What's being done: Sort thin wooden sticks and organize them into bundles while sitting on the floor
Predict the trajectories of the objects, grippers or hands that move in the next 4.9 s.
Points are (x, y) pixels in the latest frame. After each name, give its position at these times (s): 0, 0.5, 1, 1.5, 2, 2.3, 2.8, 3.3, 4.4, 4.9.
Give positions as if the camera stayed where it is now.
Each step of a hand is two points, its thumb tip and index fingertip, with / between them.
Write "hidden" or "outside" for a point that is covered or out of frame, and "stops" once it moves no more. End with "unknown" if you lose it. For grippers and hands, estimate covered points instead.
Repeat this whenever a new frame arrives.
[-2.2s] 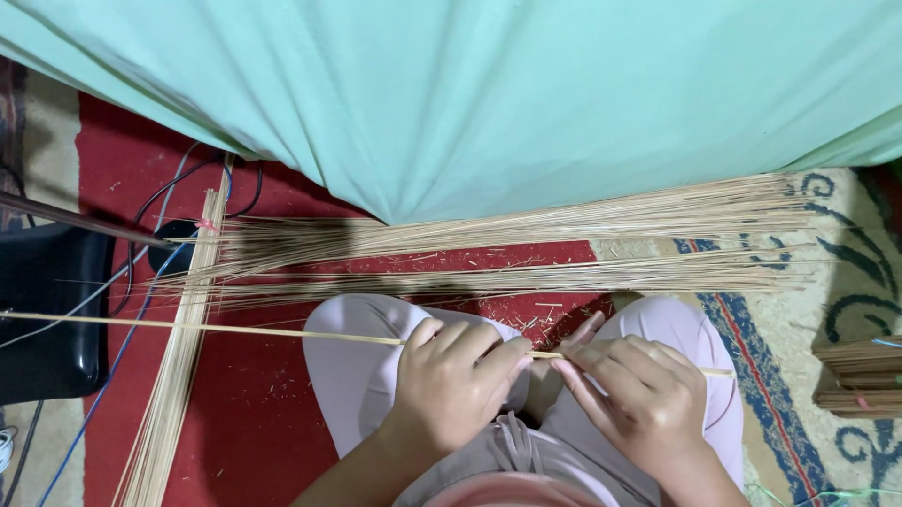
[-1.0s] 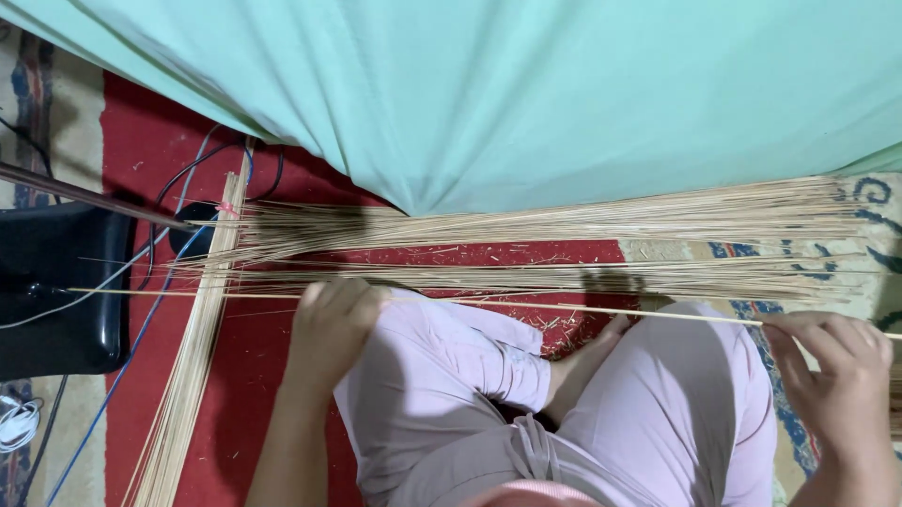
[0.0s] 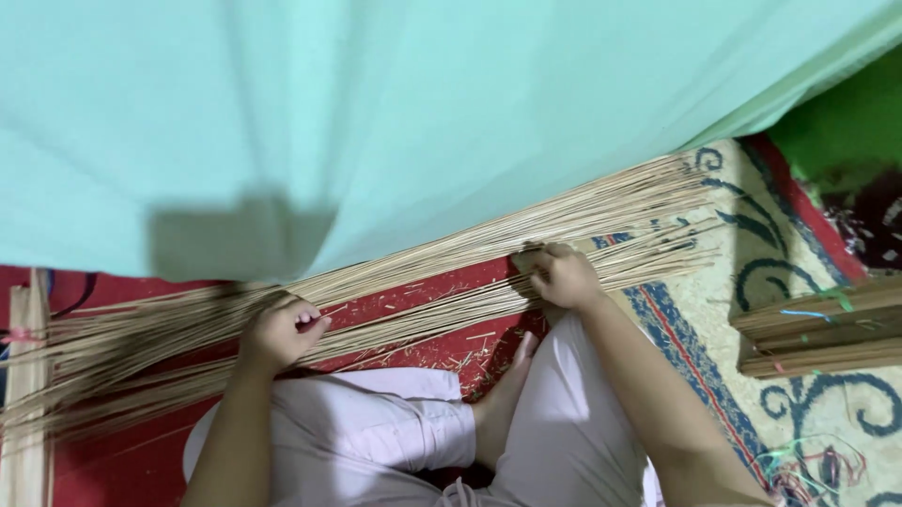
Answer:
thin wooden stick: hidden hidden hidden (424, 279) (445, 365) (412, 388) (369, 406) (360, 414) (249, 441) (406, 340)
left hand: (324, 329)/(315, 318) (302, 290)/(305, 284) (304, 284)/(299, 278) (320, 312)/(311, 305) unknown
right hand: (534, 278)/(535, 262) (522, 236)/(516, 220) (527, 227)/(525, 222) (554, 261)/(548, 251) (512, 337)/(505, 330) (524, 366)/(517, 357) (629, 342)/(676, 322) (654, 341)/(725, 295) (594, 329)/(588, 312) (683, 290)/(674, 282)

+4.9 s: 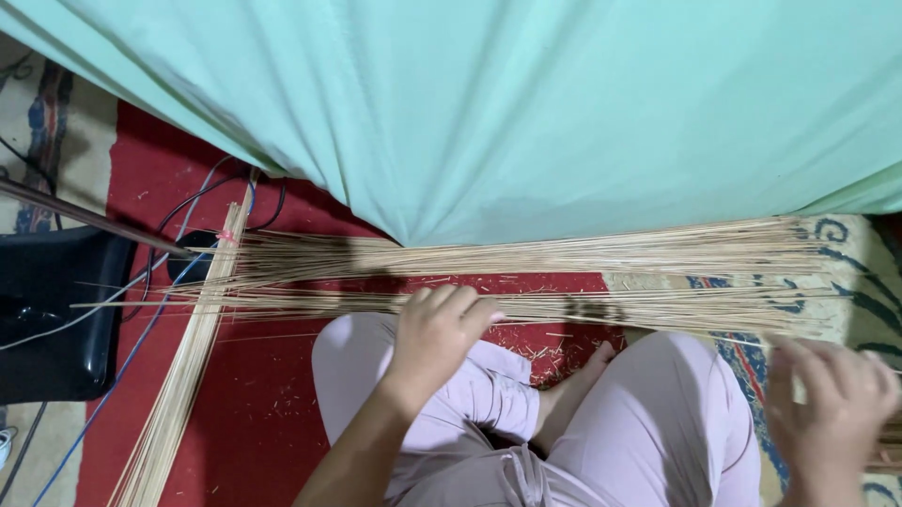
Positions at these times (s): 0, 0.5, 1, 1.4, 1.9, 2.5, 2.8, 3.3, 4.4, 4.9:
thin wooden stick: (500, 313) (560, 317) (371, 80) (251, 236) (264, 312) (327, 298) (317, 305) (319, 316) (313, 361) (313, 359)
left hand: (496, 312)/(488, 308) (410, 285)/(410, 275) (497, 271)/(497, 260) (509, 325)/(506, 308) (529, 354)/(532, 342) (435, 317)/(445, 306) (473, 328)/(486, 321) (464, 332)/(477, 321) (504, 383)/(499, 365) (506, 383)/(496, 363)
right hand: (779, 355)/(771, 342) (880, 383)/(872, 371) (640, 363)/(656, 319) (591, 362)/(589, 340) (621, 367)/(622, 347) (736, 346)/(736, 335) (675, 350)/(662, 329) (715, 342)/(710, 333) (760, 396)/(755, 370) (763, 391)/(756, 372)

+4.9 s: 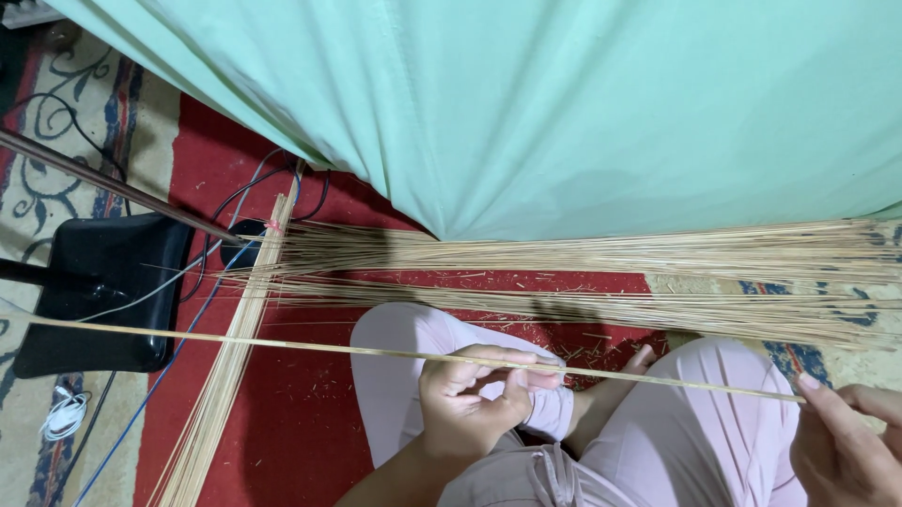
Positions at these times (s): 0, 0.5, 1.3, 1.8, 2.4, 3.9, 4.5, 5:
thin wooden stick: (345, 349) (345, 351) (350, 362) (392, 300) (558, 338) hidden hidden hidden
left hand: (533, 380)/(524, 359) (535, 383)/(526, 358) (532, 380)/(524, 362) (535, 380)/(525, 364) (519, 326)/(504, 326) (475, 274)/(475, 261) (479, 277)/(481, 267) (487, 278)/(486, 257)
right hand: (815, 402)/(806, 382) (812, 403)/(807, 379) (805, 405)/(805, 381) (813, 405)/(807, 381) (733, 352)/(724, 338) (653, 280)/(649, 273) (645, 291)/(640, 277) (655, 278)/(646, 267)

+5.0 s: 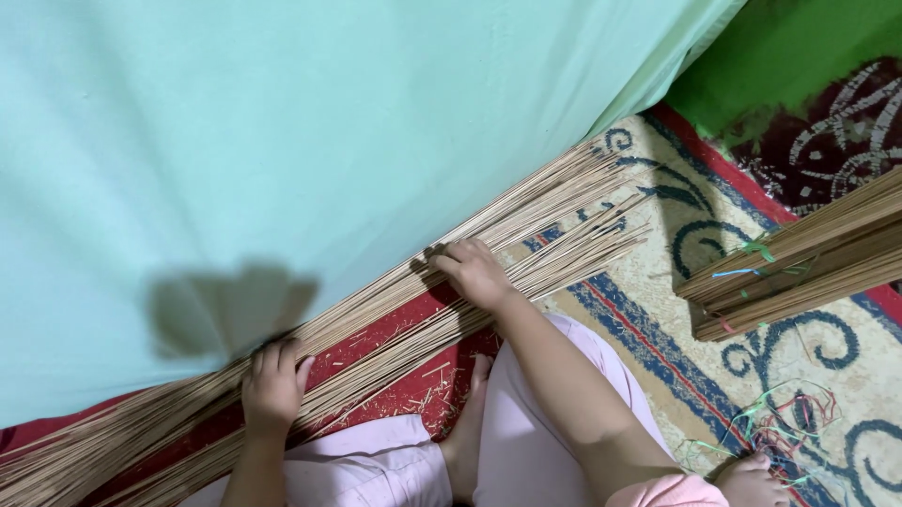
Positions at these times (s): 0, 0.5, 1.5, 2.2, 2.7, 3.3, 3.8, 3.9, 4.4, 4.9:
thin wooden stick: hidden (351, 335) outside outside outside outside outside outside outside outside
left hand: (307, 361)/(291, 343) (223, 409)/(205, 403) (314, 497)/(303, 489) outside outside outside outside outside outside outside
right hand: (448, 268)/(434, 264) (503, 263)/(492, 257) (515, 349)/(509, 344) (578, 343)/(573, 340) (581, 342)/(574, 343) (579, 343)/(572, 337) (590, 331)/(587, 326) (589, 329)/(591, 322) (588, 338)/(580, 328) (642, 291)/(636, 272)

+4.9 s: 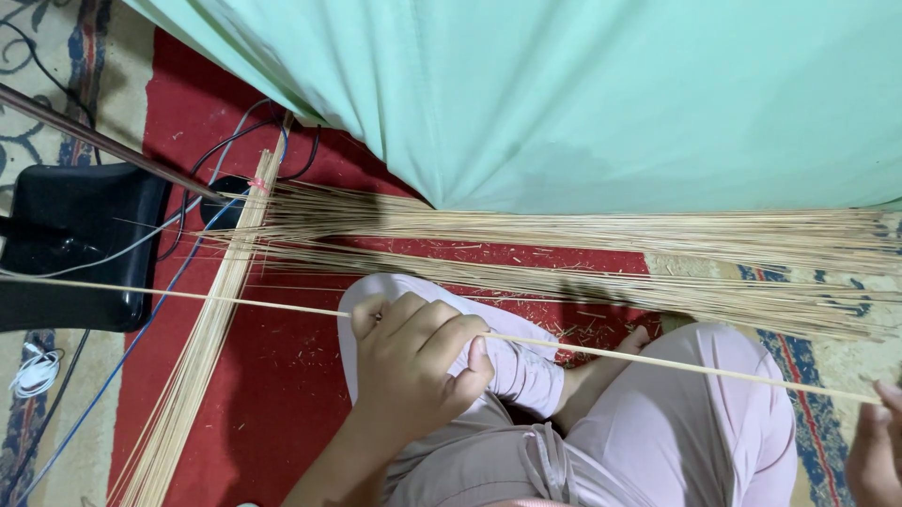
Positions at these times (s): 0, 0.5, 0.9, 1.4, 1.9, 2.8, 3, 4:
thin wooden stick: (402, 323) (366, 328) (356, 321) (364, 320) (364, 323) (361, 319) (360, 327) (364, 320)
left hand: (478, 342)/(481, 331) (539, 351)/(512, 354) (579, 350)/(566, 351) (514, 346)/(481, 330) (510, 357)/(505, 353) (512, 358)/(494, 359) (543, 361)/(502, 364) (523, 359)/(523, 372)
right hand: (868, 409)/(877, 388) (798, 407)/(807, 385) (743, 373)/(734, 371) (787, 397)/(795, 381) (799, 408)/(813, 390) (793, 399)/(798, 392) (786, 396)/(791, 390) (769, 395)/(773, 388)

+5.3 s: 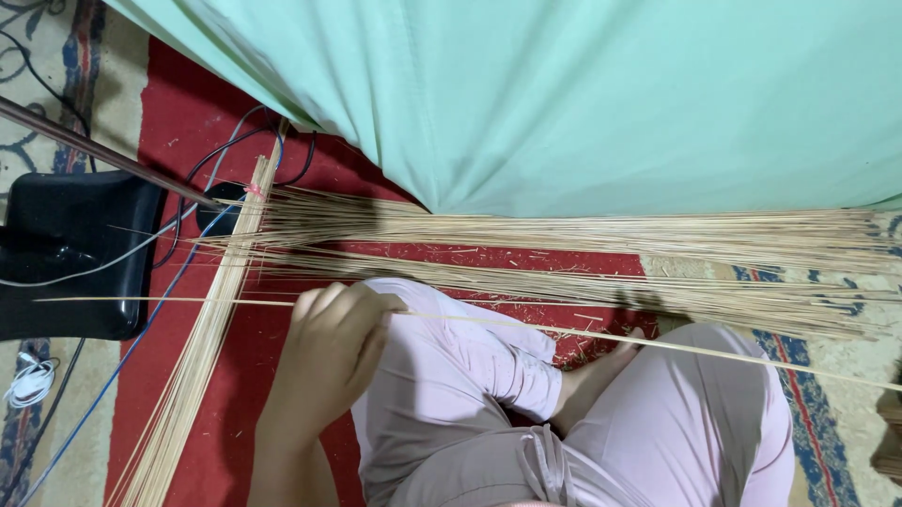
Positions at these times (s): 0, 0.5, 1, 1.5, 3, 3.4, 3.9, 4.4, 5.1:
thin wooden stick: (521, 325) (530, 288) hidden hidden hidden hidden hidden hidden hidden
thin wooden stick: hidden hidden hidden hidden (704, 166) (416, 218) (296, 281) (320, 269) (337, 328)
left hand: (382, 321)/(393, 308) (398, 259)/(394, 261) (415, 270)/(415, 264) (462, 240)/(457, 235) (500, 211)/(500, 206) (206, 245)/(233, 212) (277, 275)/(291, 271) (368, 277)/(383, 281) (524, 345)/(528, 328)
right hand: (760, 386)/(776, 383) (726, 314)/(726, 308) (673, 319)/(677, 300) (633, 258)/(636, 252) (782, 254)/(794, 245) (536, 278)/(537, 238) (612, 330)/(622, 304) (702, 339)/(704, 320) (636, 344)/(639, 326)

